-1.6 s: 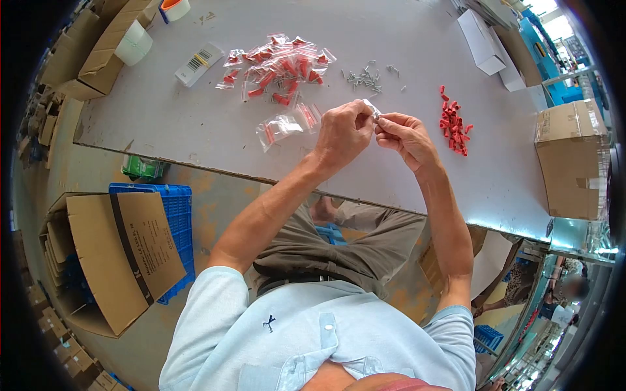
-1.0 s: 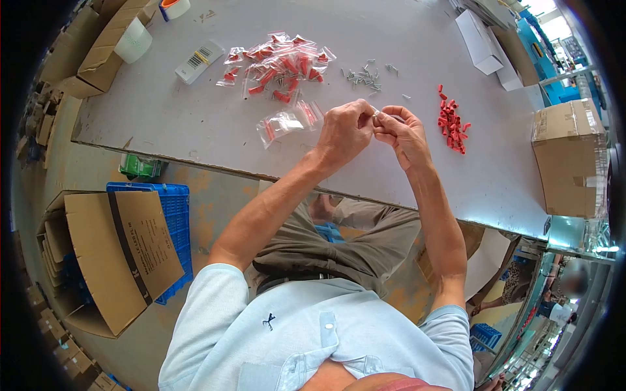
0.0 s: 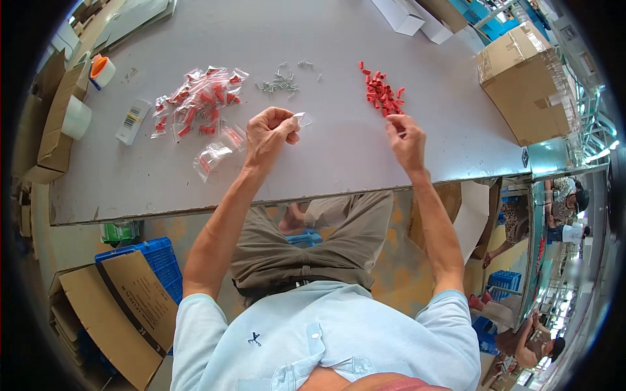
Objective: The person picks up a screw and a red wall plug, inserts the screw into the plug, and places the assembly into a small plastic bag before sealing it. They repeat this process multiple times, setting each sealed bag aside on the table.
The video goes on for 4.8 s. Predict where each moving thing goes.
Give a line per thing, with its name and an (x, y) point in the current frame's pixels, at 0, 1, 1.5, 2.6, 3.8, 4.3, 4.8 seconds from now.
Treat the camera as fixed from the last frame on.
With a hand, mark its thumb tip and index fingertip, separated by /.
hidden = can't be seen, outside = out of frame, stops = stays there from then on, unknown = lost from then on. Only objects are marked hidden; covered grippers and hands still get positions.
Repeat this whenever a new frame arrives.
small clear zip bag: (302, 120) (318, 105) (329, 125) (334, 127) (335, 123) (334, 135) (340, 134)
red wall plug: (385, 114) (349, 125) hidden hidden hidden hidden hidden
left hand: (295, 117)/(295, 118) (313, 110)/(313, 109) (328, 123)/(327, 121) (327, 125)/(328, 124) (328, 126)/(329, 123) (329, 122)/(328, 125) (339, 125)/(337, 125)
right hand: (387, 123)/(388, 117) (354, 127)/(355, 119) (334, 122)/(333, 118) (408, 117)/(409, 111) (338, 129)/(343, 126) (344, 137)/(346, 131) (350, 133)/(349, 131)

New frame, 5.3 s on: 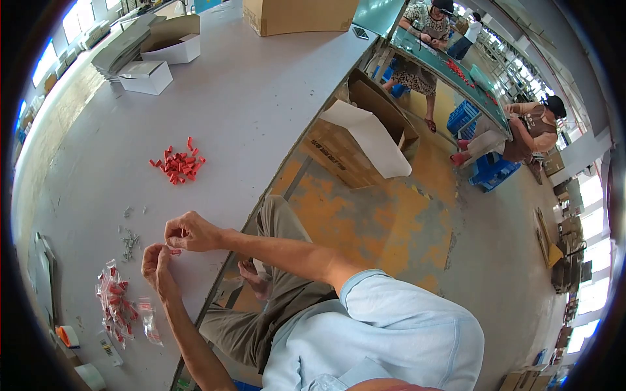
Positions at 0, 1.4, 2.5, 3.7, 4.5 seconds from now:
small clear zip bag: (174, 251) (172, 246) (147, 267) hidden hidden
left hand: (164, 247)/(164, 246) (164, 245)/(166, 244) (137, 270)/(136, 265) (156, 324)/(148, 316) (152, 314)/(136, 307)
right hand: (172, 242)/(172, 242) (170, 239)/(169, 238) (161, 239)/(162, 240) (144, 302)/(146, 300) (156, 272)/(151, 274)

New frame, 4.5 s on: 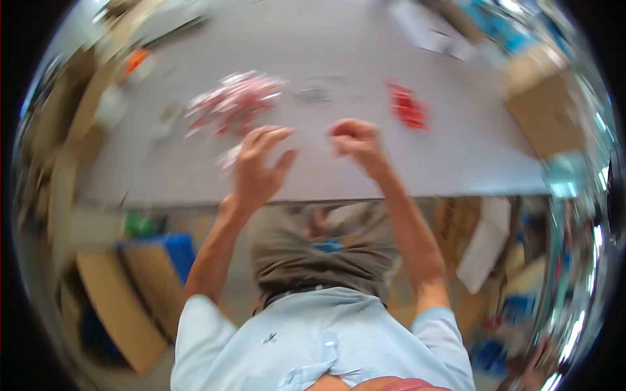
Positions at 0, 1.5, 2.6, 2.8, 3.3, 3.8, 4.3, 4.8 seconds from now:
small clear zip bag: hidden (391, 162) hidden hidden (385, 143) (384, 144) (378, 149) (356, 137)
left hand: (291, 154)/(290, 132) (384, 156)/(386, 153) (380, 154)/(375, 155) (379, 152)/(375, 153) (382, 151)/(377, 150) (380, 142)/(376, 141) (374, 144)/(375, 143) (348, 136)/(348, 134)
right hand: (336, 139)/(329, 134) (401, 165)/(400, 161) (405, 158)/(411, 153) (403, 157)/(403, 155) (388, 147)/(385, 147) (388, 148)/(389, 148) (382, 154)/(384, 154) (369, 112)/(368, 108)

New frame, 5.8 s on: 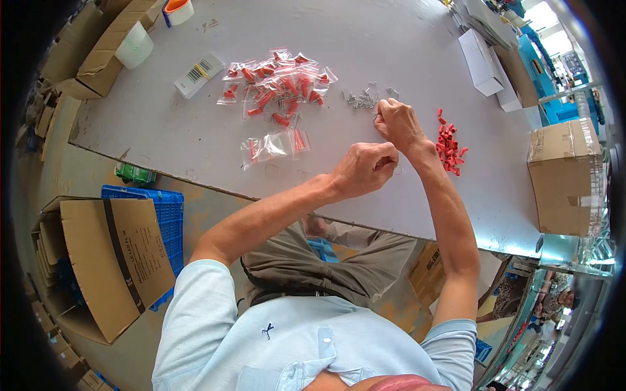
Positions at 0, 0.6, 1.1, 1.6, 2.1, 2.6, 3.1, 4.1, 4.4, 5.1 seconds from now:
small clear zip bag: (397, 160) (389, 144) (385, 141) (386, 145) (393, 145) (395, 160) (392, 161) (393, 164) (393, 167) (395, 175)
small metal screws: (386, 116) (401, 117) hidden hidden hidden hidden hidden hidden hidden hidden
left hand: (392, 164)/(393, 161) (381, 142)/(381, 139) (379, 138)/(377, 136) (384, 144)/(382, 140) (386, 148)/(388, 145) (394, 154)/(394, 152) (394, 154)/(392, 152) (391, 159)/(390, 158) (392, 161)/(391, 160) (396, 165)/(393, 164)
right hand: (382, 115)/(385, 114) (401, 120)/(399, 119) (390, 146)/(388, 143) (388, 147)/(386, 147) (399, 150)/(398, 145) (404, 158)/(403, 157) (402, 157)/(402, 160) (405, 172)/(403, 165) (401, 173)/(399, 169) (404, 177)/(406, 175)

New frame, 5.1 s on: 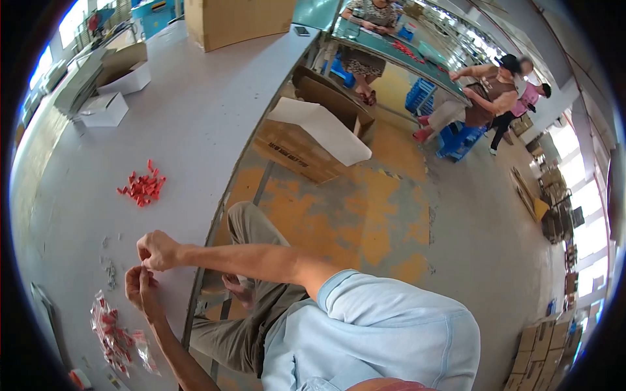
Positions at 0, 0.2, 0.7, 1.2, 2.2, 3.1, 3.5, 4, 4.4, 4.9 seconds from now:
small clear zip bag: (148, 269) (147, 267) (144, 262) (142, 260) (146, 262) (149, 256) (147, 254) (142, 255) (139, 257) (147, 259)
red wall plug: hidden hidden hidden hidden hidden (155, 186) (155, 186) (157, 209) (143, 262) hidden
right hand: (146, 264)/(146, 260) (147, 265)/(147, 260) (147, 261)/(147, 255) (149, 254)/(148, 251) (151, 253)/(151, 250) (150, 246)/(153, 248) (165, 180)/(158, 175) (158, 207)/(158, 206) (142, 260)/(138, 250) (145, 254)/(145, 253)

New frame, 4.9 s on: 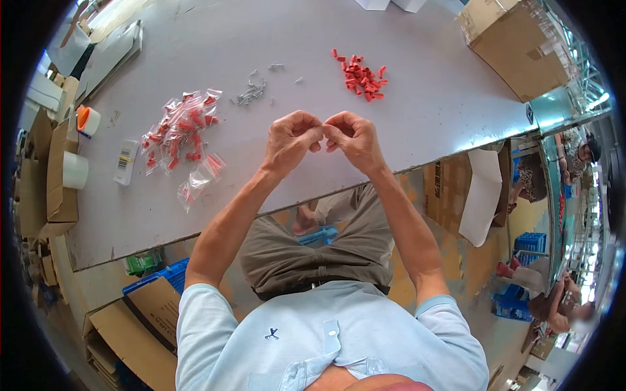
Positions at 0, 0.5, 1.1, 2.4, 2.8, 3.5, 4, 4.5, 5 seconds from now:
small clear zip bag: (322, 132) (321, 126) (323, 125) (325, 130) (334, 138) (335, 144) (335, 147) (332, 147) (326, 137)
red wall plug: (379, 96) (379, 96) (353, 122) hidden hidden hidden hidden hidden hidden
left hand: (317, 129)/(319, 127) (314, 124)/(315, 122) (315, 125)/(315, 124) (321, 126)/(321, 130) (322, 121)/(322, 125) (335, 136)/(334, 133) (328, 139)/(328, 136) (325, 136)/(324, 134) (314, 125)/(313, 125)
right hand: (326, 127)/(325, 126) (385, 112)/(387, 103) (359, 124)/(358, 119) (333, 130)/(333, 125) (336, 126)/(337, 130) (341, 134)/(340, 129) (341, 138)/(343, 138) (342, 141)/(342, 138) (339, 130)/(339, 128)

